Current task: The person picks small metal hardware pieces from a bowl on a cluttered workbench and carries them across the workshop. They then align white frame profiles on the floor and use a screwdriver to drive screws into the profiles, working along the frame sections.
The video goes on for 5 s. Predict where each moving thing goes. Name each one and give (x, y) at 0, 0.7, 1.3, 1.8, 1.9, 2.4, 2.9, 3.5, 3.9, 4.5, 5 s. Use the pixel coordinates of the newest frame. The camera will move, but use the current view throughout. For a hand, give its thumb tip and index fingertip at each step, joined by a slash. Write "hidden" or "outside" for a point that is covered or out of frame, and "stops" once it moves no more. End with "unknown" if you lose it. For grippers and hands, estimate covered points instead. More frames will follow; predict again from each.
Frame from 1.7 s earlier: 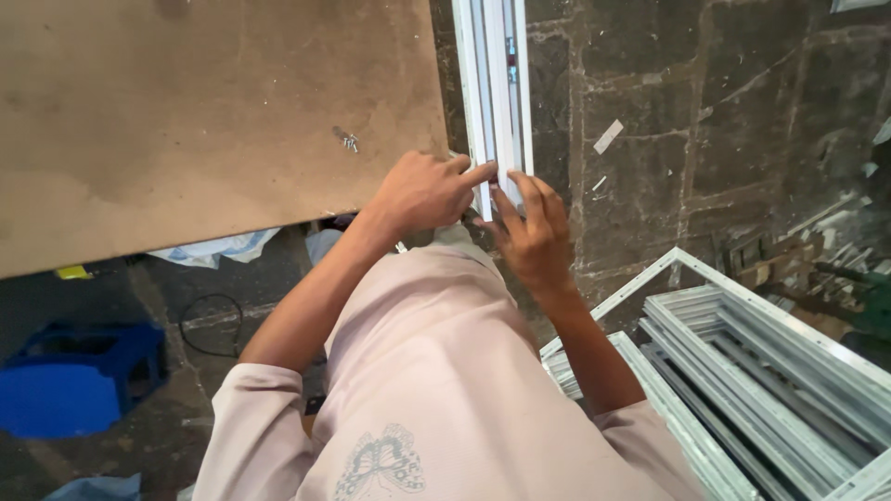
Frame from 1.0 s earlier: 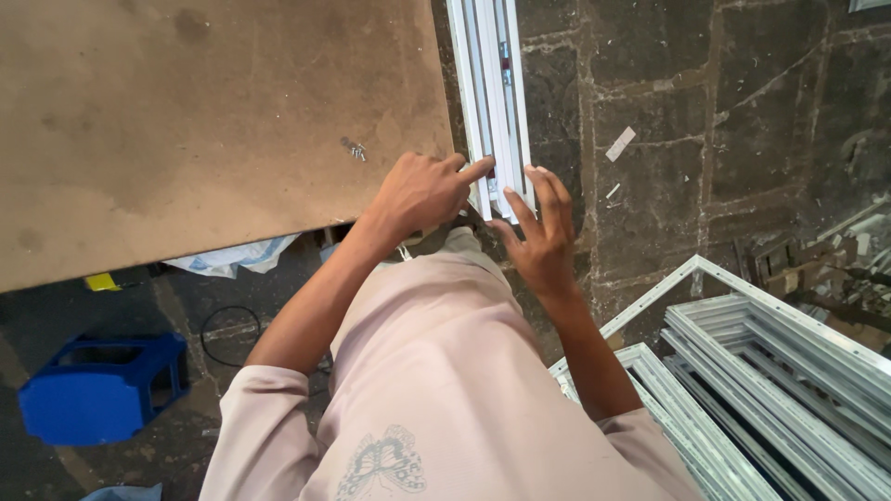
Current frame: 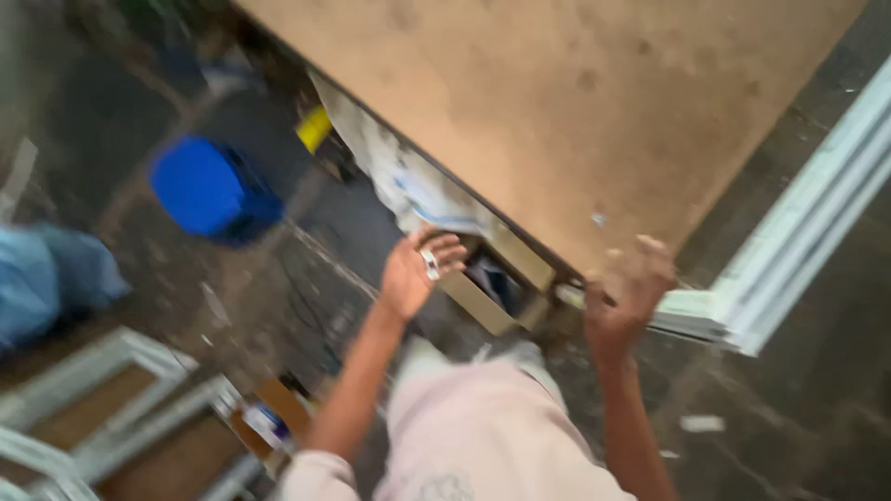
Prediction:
yellow-handled chisel: hidden hidden outside outside outside outside outside outside outside outside (164, 120)
small metal roller piece: (430, 264) (345, 233) hidden hidden hidden outside outside outside outside outside (174, 47)
left hand: (414, 237)/(435, 228) (339, 216)/(349, 213) outside/(278, 4) outside outside outside outside outside outside outside (179, 12)/(189, 56)
right hand: (595, 272)/(618, 251) (381, 117)/(381, 120) outside outside outside outside outside outside/(273, 1) (177, 13)/(205, 15) (107, 13)/(132, 16) (177, 147)/(212, 154)

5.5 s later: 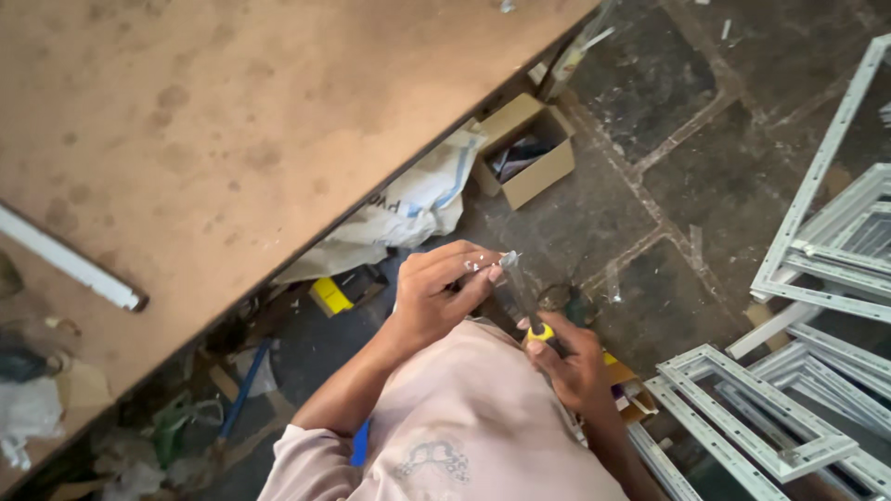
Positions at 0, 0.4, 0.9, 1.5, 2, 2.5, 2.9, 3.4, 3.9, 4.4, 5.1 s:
yellow-handled chisel: (536, 327) (594, 242) (648, 106) outside outside outside outside outside outside outside outside
small metal roller piece: (473, 266) (551, 152) outside hidden hidden hidden hidden hidden hidden hidden hidden
left hand: (496, 270)/(497, 261) (568, 172)/(573, 152) (608, 11)/outside outside outside outside outside outside outside outside outside
right hand: (531, 342)/(527, 323) (583, 269)/(565, 267) (633, 147)/(614, 155) (767, 17)/(732, 25) outside outside outside outside outside outside outside

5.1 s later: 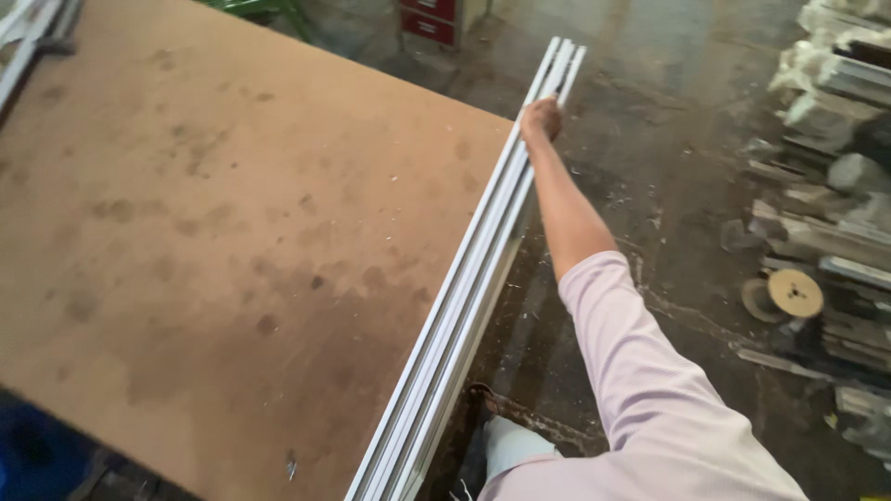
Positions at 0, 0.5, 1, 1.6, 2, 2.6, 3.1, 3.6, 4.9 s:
yellow-handled chisel: (553, 97) (469, 393) outside outside outside outside outside outside outside
white window frame with grooved tracks: (473, 257) (451, 343) (451, 343) (432, 405) (434, 421) (444, 418) (448, 464) (447, 485) (469, 474)
left hand: (347, 457)/(329, 435) outside outside outside outside outside outside outside outside
right hand: (553, 82)/(541, 96) (466, 431)/(468, 399) outside outside outside outside outside outside outside

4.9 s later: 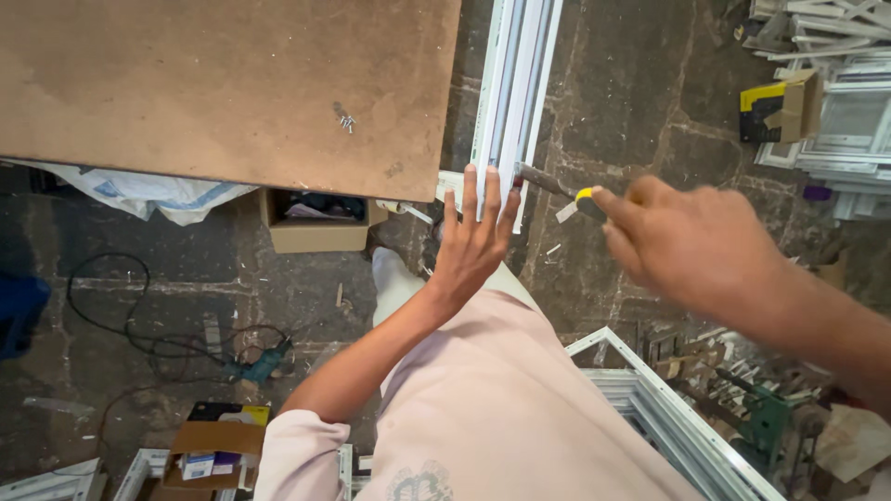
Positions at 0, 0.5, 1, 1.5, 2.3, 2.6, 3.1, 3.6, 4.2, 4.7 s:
yellow-handled chisel: (578, 196) (562, 172) (609, 161) (602, 218) (581, 213) (607, 181) (624, 205) (627, 192) (569, 254) (493, 305)
white window frame with grooved tracks: (515, 90) (515, 92) (519, 80) (516, 90) (512, 114) (521, 56) (524, 0) (509, 48) (508, 56) (527, 63)
left hand: (494, 220)/(511, 187) (498, 217)/(507, 187) (487, 229)/(504, 194) (504, 222)/(503, 196) (514, 221)/(498, 175) (518, 170)/(514, 140) (526, 154)/(520, 111) (499, 162)/(483, 154) (503, 160)/(491, 151) (542, 161)/(530, 146)
right hand: (616, 232)/(602, 192) (592, 194)/(592, 180) (647, 187)/(639, 157) (627, 250)/(638, 216) (600, 251)/(607, 226) (633, 215)/(643, 192) (644, 237)/(661, 217) (643, 225)/(659, 208) (575, 295)/(592, 285) (503, 351)/(501, 335)

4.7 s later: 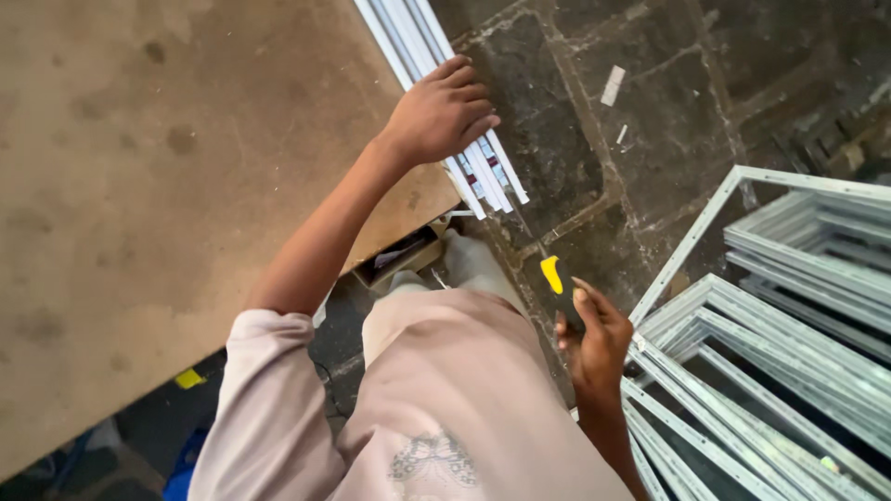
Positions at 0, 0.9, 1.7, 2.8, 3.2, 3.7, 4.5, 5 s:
yellow-handled chisel: (547, 259) (541, 262) (546, 256) (520, 220) (573, 190) (505, 92) (523, 97) (476, 41)
white window frame with grooved tracks: (429, 63) (425, 68) (434, 87) (441, 106) (424, 75) (408, 53) (420, 65) (424, 74)
small metal roller piece: (493, 161) (492, 167) (498, 174) (468, 127) hidden hidden (471, 141) hidden
left hand: (499, 123)/(484, 116) (503, 110)/(469, 120) (497, 73)/(464, 88) (482, 40)/(443, 65) (472, 107)/(446, 90) (505, 143)/(455, 115) (487, 147)/(471, 127) (485, 138)/(471, 139)
right hand: (578, 292)/(571, 278) (565, 297)/(551, 295) (560, 289)/(567, 263) (530, 250)/(540, 222) (590, 230)/(596, 206) (507, 137)/(515, 114) (535, 140)/(528, 115) (484, 107)/(490, 63)

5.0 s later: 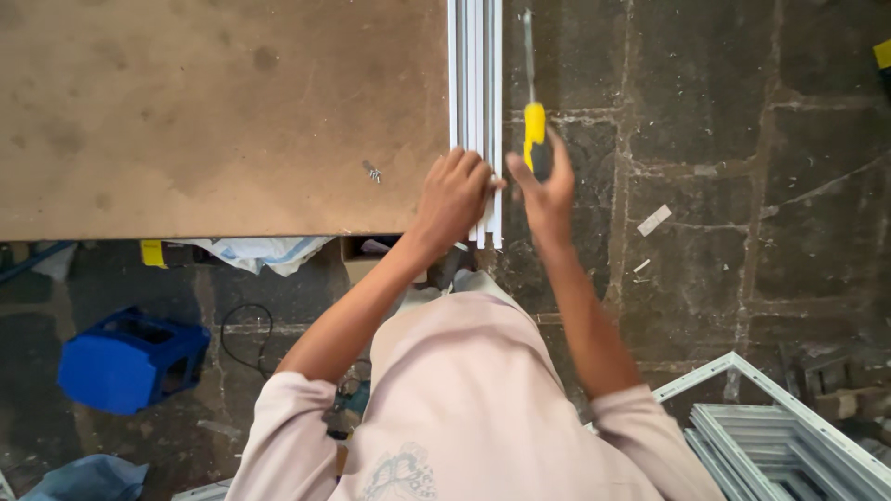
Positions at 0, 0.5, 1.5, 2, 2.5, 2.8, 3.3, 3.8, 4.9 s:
yellow-handled chisel: (535, 104) (518, 41) (558, 13) (607, 202) (567, 231) (553, 244) (524, 307) (531, 305) (498, 309)
white window frame with grooved tracks: (476, 104) (479, 94) (479, 101) (478, 108) (479, 119) (478, 120) (477, 127) (476, 124) (477, 119)
small metal roller piece: hidden hidden (489, 198) (492, 212) (492, 219) (492, 223) stops
left hand: (499, 183)/(487, 178) (501, 160)/(489, 165) (485, 189)/(484, 193) (495, 197)/(493, 192) (490, 226)/(490, 208) (498, 226)/(495, 219) (488, 230)/(493, 220) (480, 226)/(490, 218) (474, 216)/(481, 211)
right hand: (512, 158)/(540, 129) (497, 113)/(540, 51) (538, 57)/(567, 40) (585, 248)/(607, 226) (564, 281)/(572, 252) (548, 293)/(552, 263) (523, 346)/(531, 322) (529, 342)/(541, 320) (488, 344)/(513, 320)

